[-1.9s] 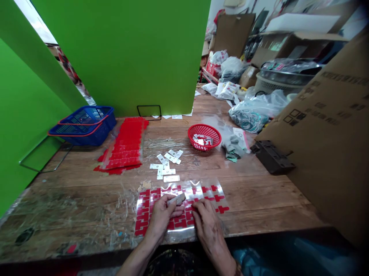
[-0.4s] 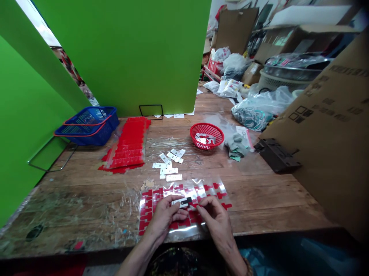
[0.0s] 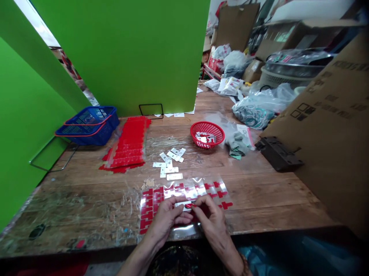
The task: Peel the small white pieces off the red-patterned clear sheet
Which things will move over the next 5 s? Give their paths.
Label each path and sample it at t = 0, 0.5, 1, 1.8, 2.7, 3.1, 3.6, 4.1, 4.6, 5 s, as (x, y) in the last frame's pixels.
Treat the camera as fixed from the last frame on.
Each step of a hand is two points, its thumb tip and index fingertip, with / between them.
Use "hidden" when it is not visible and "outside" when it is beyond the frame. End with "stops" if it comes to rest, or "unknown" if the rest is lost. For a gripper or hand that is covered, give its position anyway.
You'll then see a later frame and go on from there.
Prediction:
small white rectangular piece: (184, 205) (184, 205) (185, 206) (184, 206) (183, 204) (183, 204) (183, 204) (181, 205) (180, 204) (178, 202)
left hand: (186, 206)/(187, 199) (188, 205)/(187, 199) (188, 205)/(188, 199) (190, 203)/(187, 199) (187, 203)/(185, 198) (188, 202)/(185, 198) (190, 203)/(185, 199) (186, 203)/(184, 199) (185, 200)/(182, 199) (182, 198)/(179, 198)
right hand: (196, 206)/(197, 209) (197, 208)/(196, 210) (197, 208)/(196, 211) (196, 208)/(195, 211) (194, 203)/(195, 207) (197, 203)/(196, 206) (196, 203)/(195, 205) (193, 199)/(190, 204) (188, 202)/(187, 202) (187, 206)/(185, 197)

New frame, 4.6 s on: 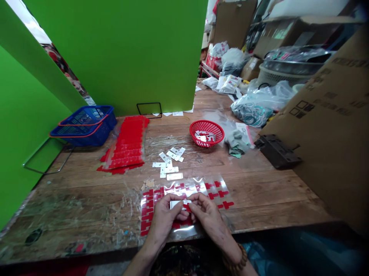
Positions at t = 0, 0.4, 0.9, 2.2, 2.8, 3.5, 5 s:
small white rectangular piece: (180, 205) (178, 202) (180, 204) (201, 139) hidden hidden hidden
small white rectangular piece: (175, 176) (175, 176) (175, 176) (175, 176) (173, 177) (175, 193) (183, 199)
red T-shaped sticker: (186, 206) (185, 204) (188, 204) (204, 141) hidden hidden hidden
left hand: (186, 200)/(183, 199) (183, 199)/(179, 199) (185, 201)/(183, 200) (177, 194)/(174, 192) (177, 194)/(174, 191) (178, 192)/(180, 193) (188, 196)/(184, 200)
right hand: (189, 203)/(188, 202) (188, 206)/(186, 197) (191, 208)/(188, 202) (204, 147)/(206, 145) (180, 180)/(179, 180) (184, 205)/(179, 203) (207, 221)/(201, 216)

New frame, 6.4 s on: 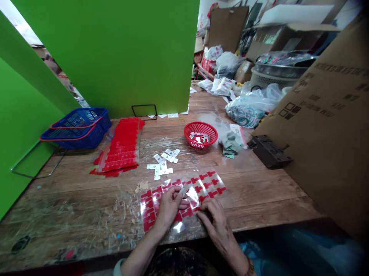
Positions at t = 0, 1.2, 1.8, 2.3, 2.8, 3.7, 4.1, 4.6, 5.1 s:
small white rectangular piece: (183, 192) (180, 207) (181, 207) (181, 207) (180, 205) stops
red T-shaped sticker: (197, 209) (185, 207) stops
left hand: (186, 190)/(185, 190) (184, 213)/(187, 200) (185, 213)/(189, 200) (186, 212)/(189, 201) (187, 203)/(187, 201) (186, 204)/(187, 199) (187, 204)/(187, 200) (185, 204)/(186, 201) (183, 206)/(184, 202)
right hand: (202, 211)/(202, 214) (192, 207)/(193, 211) (193, 206)/(193, 211) (192, 207)/(193, 212) (192, 206)/(191, 211) (193, 202)/(192, 206) (193, 203)/(191, 206) (191, 203)/(190, 205) (192, 203)/(193, 200)

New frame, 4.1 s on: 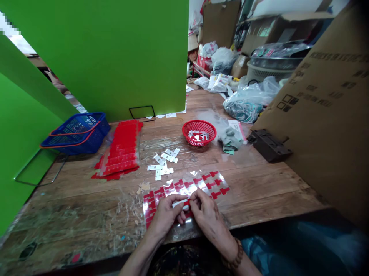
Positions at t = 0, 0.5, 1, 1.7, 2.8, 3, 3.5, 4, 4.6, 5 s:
small white rectangular piece: (167, 171) (167, 171) (167, 171) (167, 171) (167, 171) (167, 171) (167, 171) (167, 171) (170, 182) (175, 192)
left hand: (187, 202)/(188, 198) (186, 202)/(187, 199) (184, 205)/(185, 201) (185, 205)/(186, 202) (182, 203)/(179, 199) (179, 202)/(177, 199) (174, 198)/(174, 199) (173, 198)/(174, 200) (167, 191)/(173, 197) (174, 195)/(173, 195)
right hand: (194, 201)/(192, 204) (192, 201)/(191, 204) (194, 201)/(194, 198) (187, 204)/(187, 201) (187, 210)/(185, 204) (181, 216)/(181, 203) (180, 199)/(184, 194) (181, 156)/(180, 151) (178, 177)/(177, 181) (190, 195)/(186, 190)

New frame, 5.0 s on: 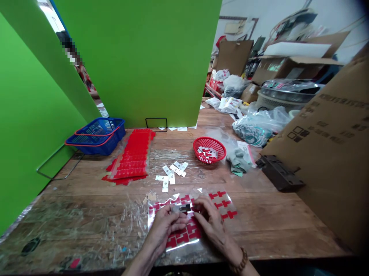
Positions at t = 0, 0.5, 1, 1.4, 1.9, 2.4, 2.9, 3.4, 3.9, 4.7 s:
clear sheet with red stickers: (191, 219) (191, 219) (191, 219) (191, 219) (191, 219) (201, 223) stops
small white rectangular piece: (182, 208) (180, 209) (179, 209) (179, 209) (179, 209) (179, 209) (180, 210) (185, 214) stops
red T-shaped sticker: hidden hidden hidden hidden (193, 201) (190, 203) (194, 210) (190, 217) stops
left hand: (182, 211)/(180, 210) (183, 206)/(180, 205) (181, 206)/(180, 204) (182, 207)/(179, 205) (182, 206)/(180, 205) (181, 206)/(180, 205) (181, 209)/(180, 205) (187, 212)/(185, 209) (188, 211)/(187, 209) (193, 214)/(187, 209)
right hand: (198, 213)/(195, 207) (206, 205)/(201, 204) (202, 202)/(197, 204) (202, 205)/(197, 206) (201, 203)/(197, 205) (197, 202)/(197, 208) (199, 210)/(202, 213) (197, 217)/(198, 221) stops

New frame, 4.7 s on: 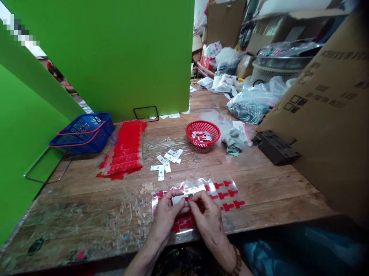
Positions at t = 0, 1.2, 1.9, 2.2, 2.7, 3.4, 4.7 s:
small white rectangular piece: (181, 200) (179, 200) (178, 201) (179, 201) (179, 202) (174, 204) hidden
red T-shaped sticker: (187, 200) (185, 200) (185, 201) (184, 202) (186, 203) (181, 206) hidden
left hand: (187, 198)/(182, 194) (185, 198)/(180, 194) (183, 199)/(179, 195) (184, 199)/(181, 196) (183, 197)/(180, 196) (177, 197)/(177, 197) (174, 195)/(174, 198)
right hand: (193, 201)/(193, 204) (191, 197)/(191, 201) (193, 194)/(194, 190) (189, 196)/(188, 198) (188, 198)/(187, 201) (182, 209)/(179, 204) (171, 162)/(169, 157)

